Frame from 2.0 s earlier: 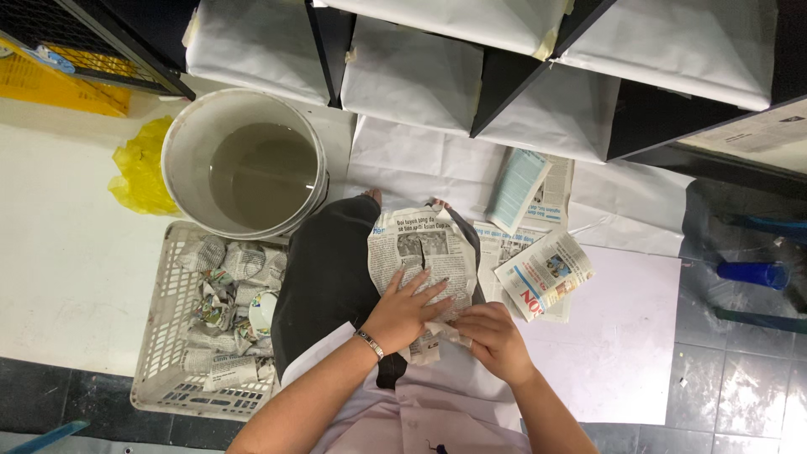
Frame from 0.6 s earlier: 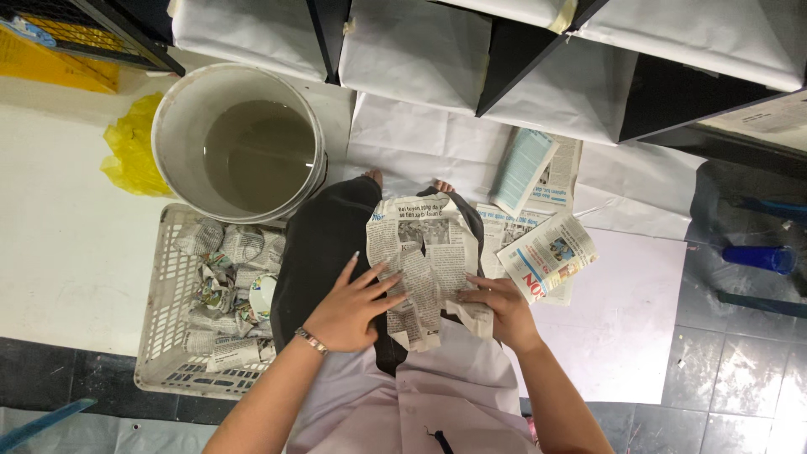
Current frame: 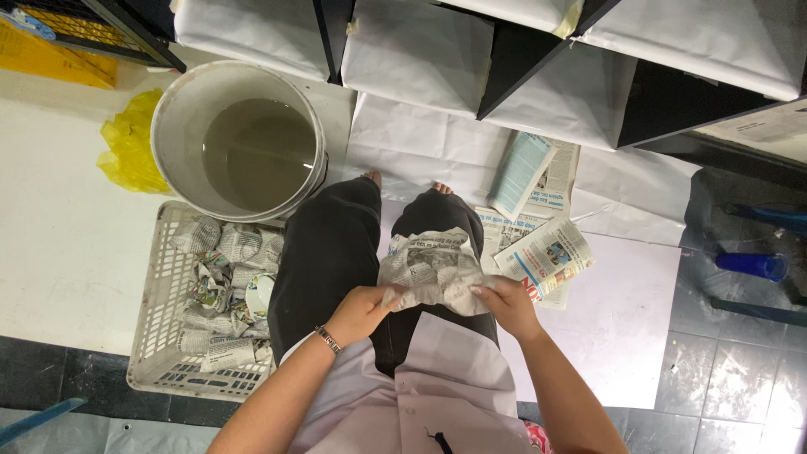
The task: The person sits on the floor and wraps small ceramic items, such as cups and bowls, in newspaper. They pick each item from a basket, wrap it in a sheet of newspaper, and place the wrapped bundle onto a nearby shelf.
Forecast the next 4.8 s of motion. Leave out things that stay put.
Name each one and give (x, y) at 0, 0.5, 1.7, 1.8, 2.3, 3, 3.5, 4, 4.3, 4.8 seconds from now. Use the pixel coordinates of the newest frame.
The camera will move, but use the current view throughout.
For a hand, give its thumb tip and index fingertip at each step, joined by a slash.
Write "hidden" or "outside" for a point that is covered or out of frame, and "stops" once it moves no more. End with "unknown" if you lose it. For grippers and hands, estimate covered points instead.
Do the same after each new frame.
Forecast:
torn newspaper sheet with blue headline: (431, 270) (431, 264) (423, 265) (423, 266) (432, 259) (426, 263) (423, 258) (420, 272) (417, 273) (417, 281)
left hand: (398, 298)/(398, 302) (394, 257)/(393, 272) (389, 265)/(353, 226) (389, 265)/(347, 224) (418, 281)/(398, 242) (400, 252)/(400, 248) (378, 273)/(366, 253) (397, 313)/(396, 279) (391, 342)/(397, 301) (409, 281)/(418, 256)
right hand: (475, 291)/(471, 284) (467, 259)/(472, 250) (432, 286)/(444, 292) (431, 289)/(442, 293) (432, 289)/(441, 287) (445, 281)/(452, 275) (456, 294)/(463, 276) (462, 302)/(449, 285) (463, 315)/(448, 297) (458, 326)/(445, 309)

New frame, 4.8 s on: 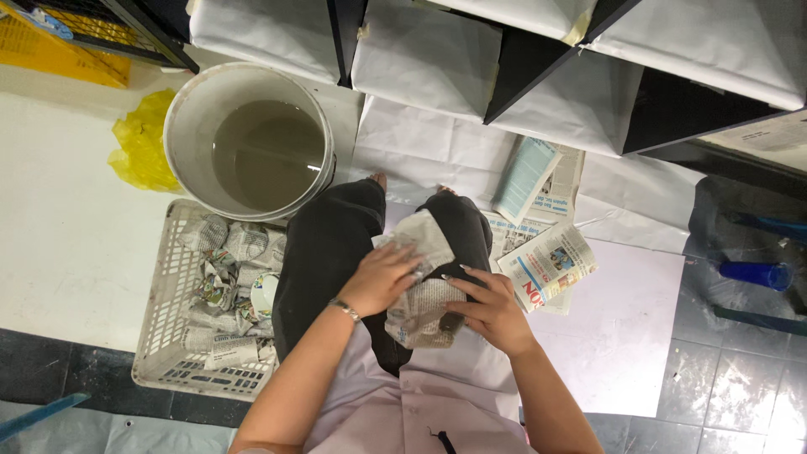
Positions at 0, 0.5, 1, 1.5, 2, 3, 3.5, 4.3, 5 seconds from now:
torn newspaper sheet with blue headline: (422, 280) (425, 276) (419, 264) (426, 265) (446, 263) (457, 276) (458, 276) outside outside
left hand: (415, 280)/(423, 256) (408, 273)/(441, 282) (392, 270)/(396, 270) (400, 266)/(404, 281) (415, 269)/(417, 283) (457, 300)/(449, 251) (462, 300)/(422, 241) (383, 257)/(408, 250) (413, 244)/(439, 248)
right hand: (464, 325)/(450, 308) (462, 300)/(464, 292) (442, 247)/(451, 247) (442, 244)/(457, 238) (479, 258)/(486, 278) (478, 278)/(485, 253) (478, 281)/(492, 268) (544, 8)/outside outside

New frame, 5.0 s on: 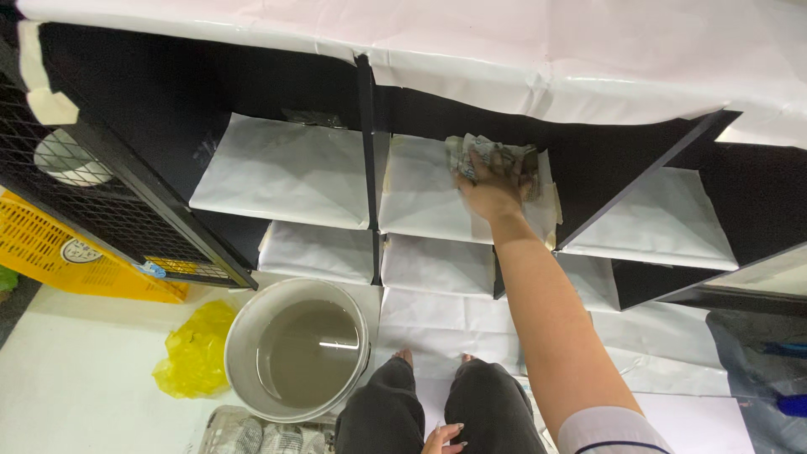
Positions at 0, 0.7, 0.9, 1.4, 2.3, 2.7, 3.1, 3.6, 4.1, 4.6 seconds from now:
torn newspaper sheet with blue headline: (492, 161) (504, 173) stops
crumpled newspaper wrapper: (267, 434) (267, 434) (267, 434) (267, 434) (265, 440) (250, 452) outside (452, 401) stops
left hand: (437, 409)/(462, 410) outside/(361, 450) outside outside (288, 431)/(271, 452) (280, 441)/(271, 449) outside (431, 434)/(423, 403) (453, 424)/(439, 387) (422, 407)/(411, 378)
right hand: (453, 177)/(471, 149) (464, 232)/(471, 215) (439, 353)/(435, 336) outside outside outside outside/(340, 425) (467, 394)/(455, 377) (465, 389)/(452, 382) (445, 425)/(452, 381)

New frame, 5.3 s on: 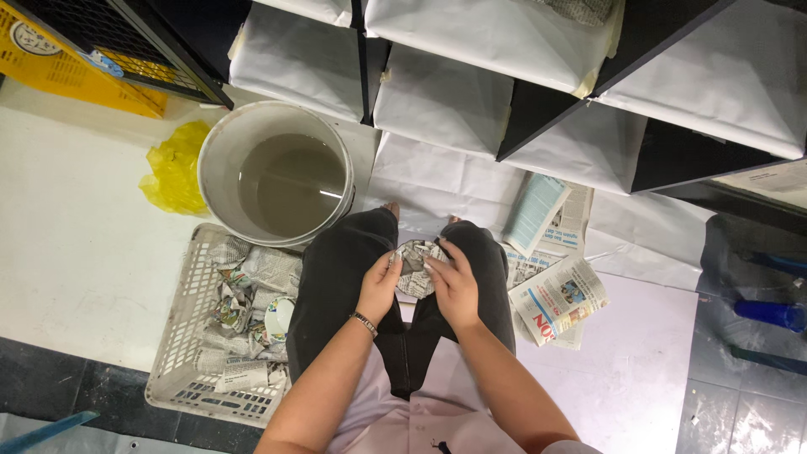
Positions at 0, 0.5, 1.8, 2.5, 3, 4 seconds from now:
crumpled newspaper wrapper: (417, 267) (412, 265) (418, 278) (418, 272) (417, 262) (430, 254)
left hand: (397, 260)/(405, 253) (386, 255)/(397, 250) (417, 288)/(407, 264) (394, 274)/(384, 259) (380, 253)/(379, 239) (393, 267)/(383, 270)
right hand: (431, 269)/(429, 259) (470, 253)/(464, 248) (428, 264)/(422, 257) (442, 257)/(433, 254) (432, 264)/(435, 242) (463, 248)/(453, 234)

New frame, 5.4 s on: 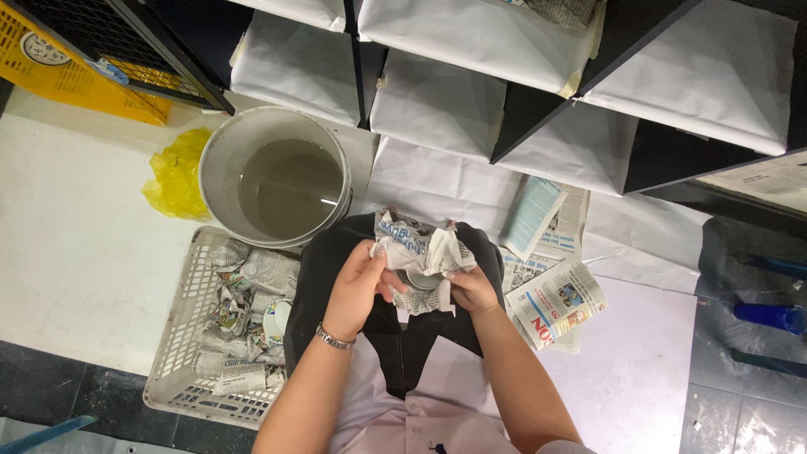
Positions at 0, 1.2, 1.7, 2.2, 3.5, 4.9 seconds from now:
crumpled newspaper wrapper: (422, 259) (441, 249) (436, 245) (452, 231) (416, 250) (472, 284)
small white ceramic dish: (421, 277) (411, 252) (343, 221) (263, 329) (275, 315) (286, 304)
left hand: (381, 252)/(391, 260) (399, 246)/(386, 255) (329, 230)/(338, 228) (250, 330)/(249, 331) (283, 308)/(282, 318) (456, 323)/(473, 282)
right hand: (447, 274)/(442, 243) (465, 243)/(446, 236) (454, 249)/(448, 232) (466, 248)/(461, 232) (446, 253)/(437, 246) (494, 302)/(496, 272)

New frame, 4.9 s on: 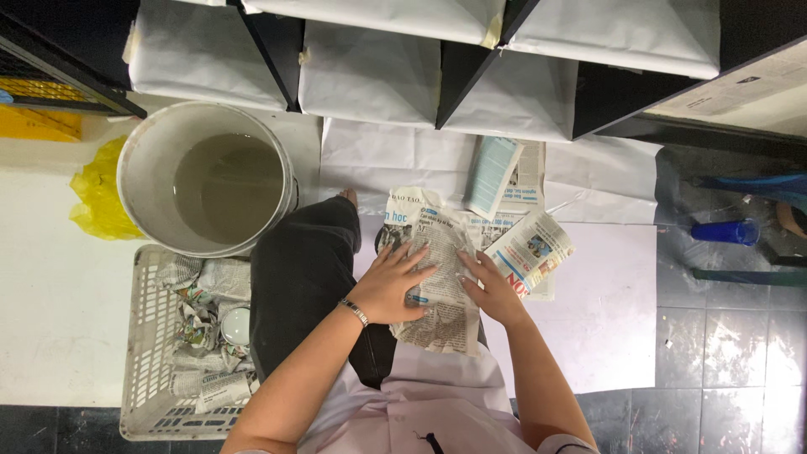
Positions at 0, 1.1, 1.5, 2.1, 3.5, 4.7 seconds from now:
crumpled newspaper wrapper: (435, 269) (430, 270) (426, 254) (426, 264) (436, 266) (436, 252)
left hand: (422, 313)/(435, 268) (374, 290)/(387, 278) (381, 282)/(372, 289) (381, 276)/(377, 290) (436, 288)/(398, 243) (422, 296)/(436, 259)
right hand: (461, 283)/(459, 251) (477, 313)/(461, 288) (475, 287)/(470, 283) (476, 271)/(478, 288) (469, 276)/(475, 265) (484, 273)/(479, 244)

